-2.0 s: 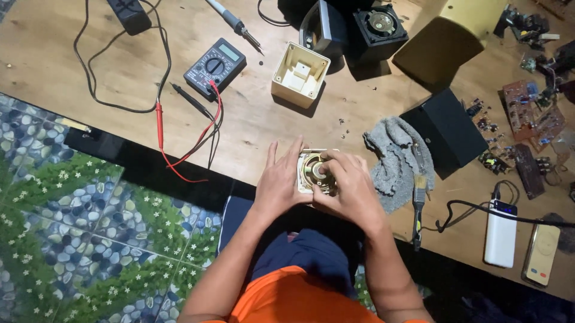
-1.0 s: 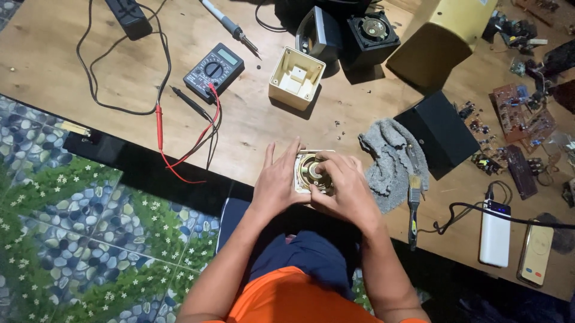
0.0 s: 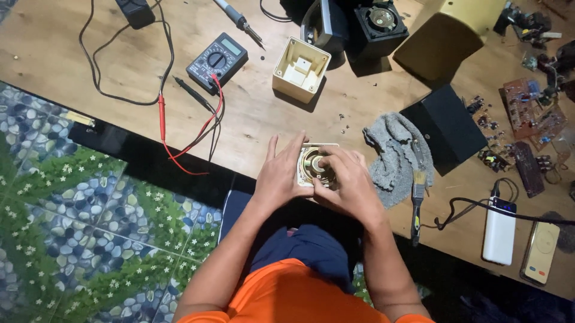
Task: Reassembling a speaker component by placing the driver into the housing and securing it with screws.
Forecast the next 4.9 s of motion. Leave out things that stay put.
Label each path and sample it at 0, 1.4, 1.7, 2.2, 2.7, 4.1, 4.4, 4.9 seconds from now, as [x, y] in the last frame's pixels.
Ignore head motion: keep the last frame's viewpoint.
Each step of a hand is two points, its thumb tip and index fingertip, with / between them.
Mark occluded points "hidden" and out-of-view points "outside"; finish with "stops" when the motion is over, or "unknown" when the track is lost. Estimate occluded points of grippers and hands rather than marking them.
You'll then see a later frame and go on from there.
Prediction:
tiny dark screw: [343, 131] [343, 131] [344, 130] [345, 129] [346, 128] [333, 131] [332, 136] [321, 143]
left hand: [309, 188]/[301, 132] [304, 195]/[290, 138] [313, 204]/[292, 130] [317, 196]/[293, 146] [321, 186]/[291, 137] [322, 187]/[306, 144] stops
right hand: [314, 179]/[321, 166] [333, 180]/[328, 133] [346, 162]/[351, 120] [341, 132]/[344, 126] [350, 132]/[349, 128] [337, 138]/[333, 132] [335, 143]/[331, 135] [327, 149]/[324, 143]

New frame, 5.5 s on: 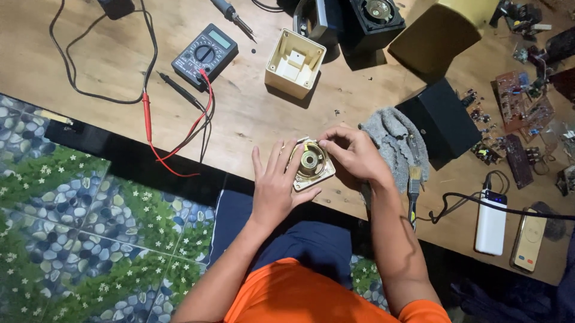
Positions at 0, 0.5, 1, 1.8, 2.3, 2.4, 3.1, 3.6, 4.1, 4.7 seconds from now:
clear-handled screwdriver: [411, 144] [411, 144] [411, 144] [411, 144] [411, 144] [411, 144] [411, 143] [398, 132] [349, 134] [344, 135]
right hand: [323, 147]/[319, 142] [321, 150]/[320, 144] [321, 146]/[319, 142] [387, 185]/[391, 175] [417, 197]/[426, 192] [407, 197]/[419, 191] [405, 153]/[413, 144] [384, 137]/[410, 118] [342, 137]/[360, 114] [337, 138]/[353, 116]

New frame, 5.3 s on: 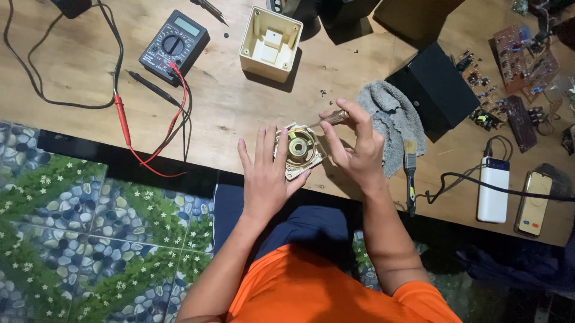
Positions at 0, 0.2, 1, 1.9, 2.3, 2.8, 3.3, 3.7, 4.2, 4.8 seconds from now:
clear-handled screwdriver: [331, 119] [331, 119] [332, 117] [333, 116] [326, 119] [320, 120] [322, 116] [321, 117] [320, 114] [320, 112]
right hand: [325, 122]/[339, 98] [325, 121]/[339, 98] [323, 119]/[338, 98] [323, 116]/[334, 99] [322, 127]/[318, 109] [312, 121]/[324, 117] [315, 116]/[324, 111] [313, 121]/[321, 114] [313, 116]/[317, 106] [321, 114]/[316, 106]

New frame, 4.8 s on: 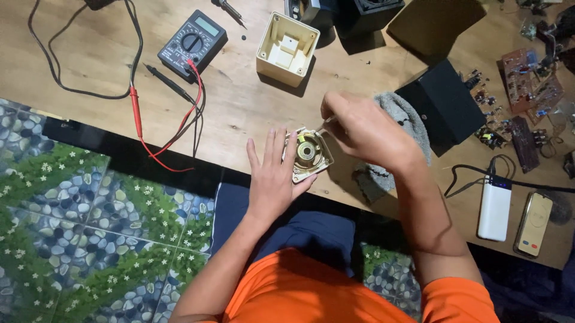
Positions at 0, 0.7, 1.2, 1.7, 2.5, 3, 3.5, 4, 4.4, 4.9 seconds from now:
clear-handled screwdriver: [329, 121] [370, 120] [381, 141] [336, 142] [329, 154] [327, 162] [325, 163] [357, 118] [350, 104] [353, 99]
left hand: [316, 173]/[295, 132] [317, 174]/[297, 131] [315, 185]/[283, 126] [299, 177]/[286, 103] [311, 185]/[294, 133] [312, 186]/[298, 132] [315, 183]/[308, 132] [322, 178]/[313, 135] [317, 175]/[322, 145] [311, 174]/[323, 152]
right hand: [331, 123]/[327, 115] [355, 124]/[366, 116] [391, 107]/[395, 119] [323, 150]/[323, 134] [307, 172]/[318, 145] [306, 172]/[312, 150] [305, 169]/[311, 148] [346, 120]/[348, 111] [341, 108]/[341, 103] [345, 105]/[343, 102]

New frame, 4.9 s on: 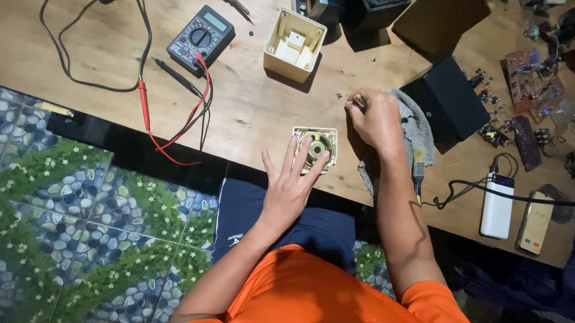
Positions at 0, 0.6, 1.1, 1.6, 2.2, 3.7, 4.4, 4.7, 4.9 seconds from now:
round brass speaker driver: [316, 149] [312, 149] [311, 151] [306, 154] stops
clear-handled screwdriver: [358, 100] [327, 124] [324, 128] [327, 130] [323, 129] [315, 138] [316, 135] [336, 124] [336, 131]
left hand: [315, 175]/[328, 152] [306, 173]/[322, 154] [314, 176]/[318, 156] [332, 177]/[305, 145] [323, 170]/[289, 136] stops
right hand: [350, 106]/[348, 103] [316, 134]/[313, 128] [315, 140]/[310, 134] [313, 142]/[311, 135] [310, 138]/[306, 133] [314, 139]/[307, 133] [312, 138]/[305, 131] [332, 127]/[320, 115] [331, 135]/[324, 129]

